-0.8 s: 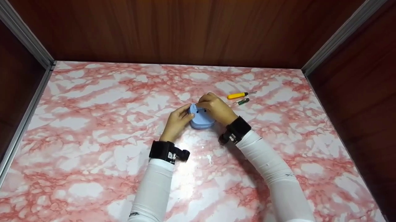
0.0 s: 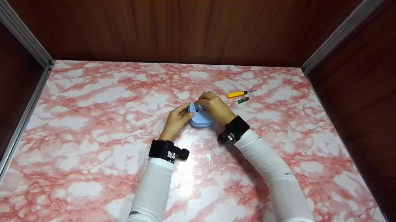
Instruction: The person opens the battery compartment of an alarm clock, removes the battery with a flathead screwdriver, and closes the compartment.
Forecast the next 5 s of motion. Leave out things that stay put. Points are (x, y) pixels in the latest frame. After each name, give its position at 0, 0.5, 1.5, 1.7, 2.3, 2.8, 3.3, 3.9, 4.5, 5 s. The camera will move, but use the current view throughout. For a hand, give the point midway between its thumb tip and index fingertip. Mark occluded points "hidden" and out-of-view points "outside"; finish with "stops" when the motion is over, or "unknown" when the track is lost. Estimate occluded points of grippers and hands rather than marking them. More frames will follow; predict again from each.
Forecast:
light blue alarm clock: (201, 116) (201, 116) (200, 116) (201, 115) (201, 115) (202, 114) (202, 114) (203, 112) (203, 106) (203, 102)
left hand: (195, 106) (195, 106) (195, 106) (195, 106) (195, 106) (195, 105) (198, 111) (198, 107) (194, 100) (194, 98)
right hand: (201, 103) (202, 103) (201, 103) (202, 103) (204, 101) (209, 103) (211, 111) (212, 107) (214, 103) (215, 98)

